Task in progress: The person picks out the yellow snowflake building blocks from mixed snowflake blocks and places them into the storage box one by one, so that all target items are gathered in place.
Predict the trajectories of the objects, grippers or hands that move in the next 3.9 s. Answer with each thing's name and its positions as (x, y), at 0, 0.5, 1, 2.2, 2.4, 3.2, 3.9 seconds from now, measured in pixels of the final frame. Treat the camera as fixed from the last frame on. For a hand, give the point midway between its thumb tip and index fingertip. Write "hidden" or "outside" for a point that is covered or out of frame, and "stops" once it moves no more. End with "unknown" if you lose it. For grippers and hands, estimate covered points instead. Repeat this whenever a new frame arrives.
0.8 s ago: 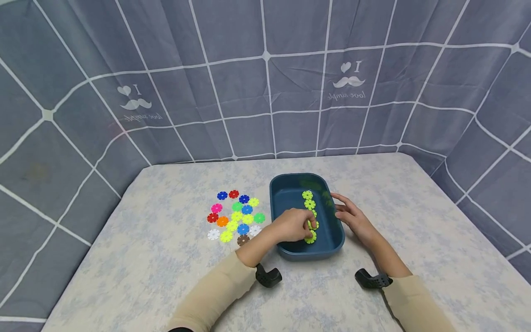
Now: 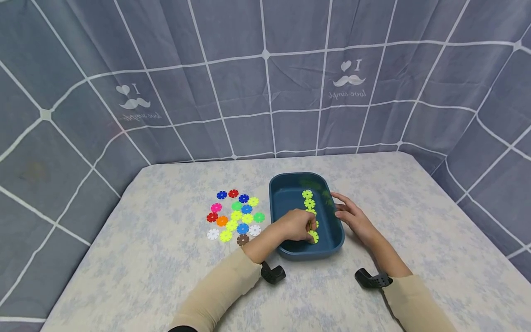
left hand: (312, 238) (314, 239) (315, 239) (320, 228) (320, 223) (302, 204) (273, 203)

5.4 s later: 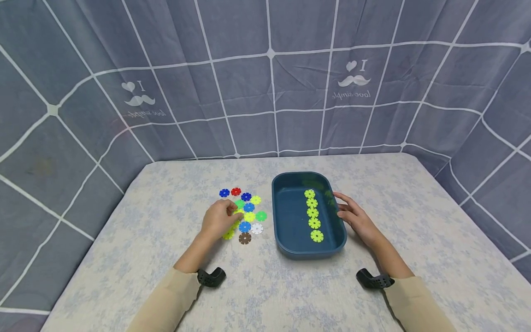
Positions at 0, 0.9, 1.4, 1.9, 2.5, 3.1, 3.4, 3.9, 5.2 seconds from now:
yellow snowflake block: (240, 214) (239, 214) (238, 213) (239, 212) (241, 212) (252, 202) (256, 200) (266, 195) (294, 184)
left hand: (237, 214) (236, 215) (236, 214) (236, 213) (237, 210) (247, 202) (252, 200) (262, 194) (291, 182)

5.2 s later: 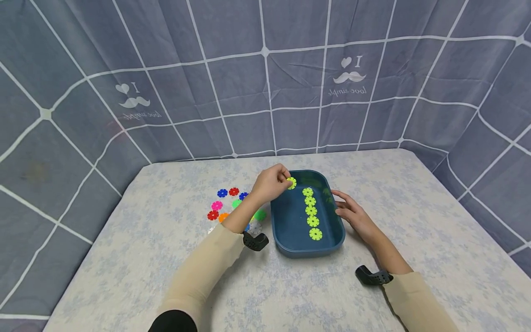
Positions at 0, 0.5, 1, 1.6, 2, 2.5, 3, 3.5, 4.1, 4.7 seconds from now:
yellow snowflake block: (291, 183) (299, 177) (303, 177) (302, 184) (302, 191) (299, 194) (298, 193) (297, 194) (297, 193) hidden
left hand: (288, 181) (297, 175) (300, 174) (300, 182) (298, 188) (295, 193) (295, 192) (295, 194) (294, 193) (298, 191)

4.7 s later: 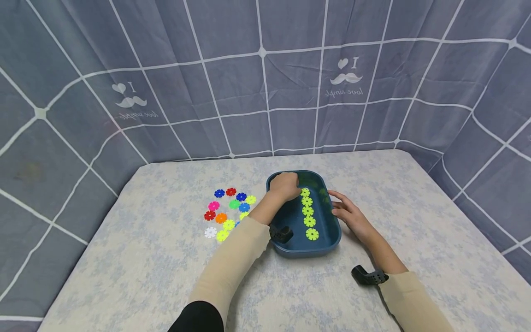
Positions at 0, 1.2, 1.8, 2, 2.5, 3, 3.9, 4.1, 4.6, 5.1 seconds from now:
left hand: (295, 191) (284, 191) (260, 194) (253, 197) (241, 206) (227, 223) (226, 225) (226, 225) (225, 221) (224, 218)

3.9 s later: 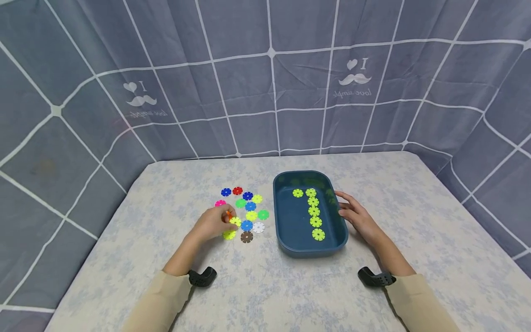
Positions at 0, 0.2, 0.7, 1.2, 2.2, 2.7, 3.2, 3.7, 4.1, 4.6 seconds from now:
yellow snowflake block: (236, 222) (235, 222) (236, 222) (236, 220) (241, 216) (254, 210) (265, 203) (272, 199) (279, 197) (287, 197)
left hand: (233, 223) (232, 224) (231, 220) (231, 216) (237, 212) (250, 207) (261, 201) (269, 196) (276, 193) (285, 193)

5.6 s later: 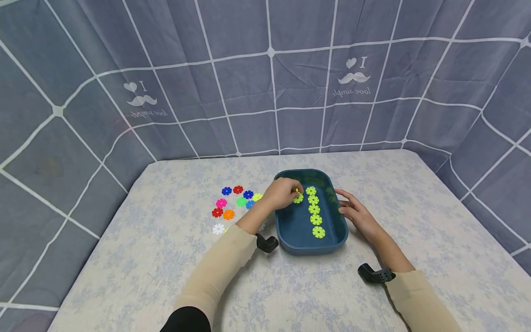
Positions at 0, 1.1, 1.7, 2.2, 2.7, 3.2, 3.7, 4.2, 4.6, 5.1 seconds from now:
left hand: (299, 194) (298, 199) (297, 202) (295, 198) (297, 188) (286, 179) (272, 185) (252, 195) (245, 201) (239, 215)

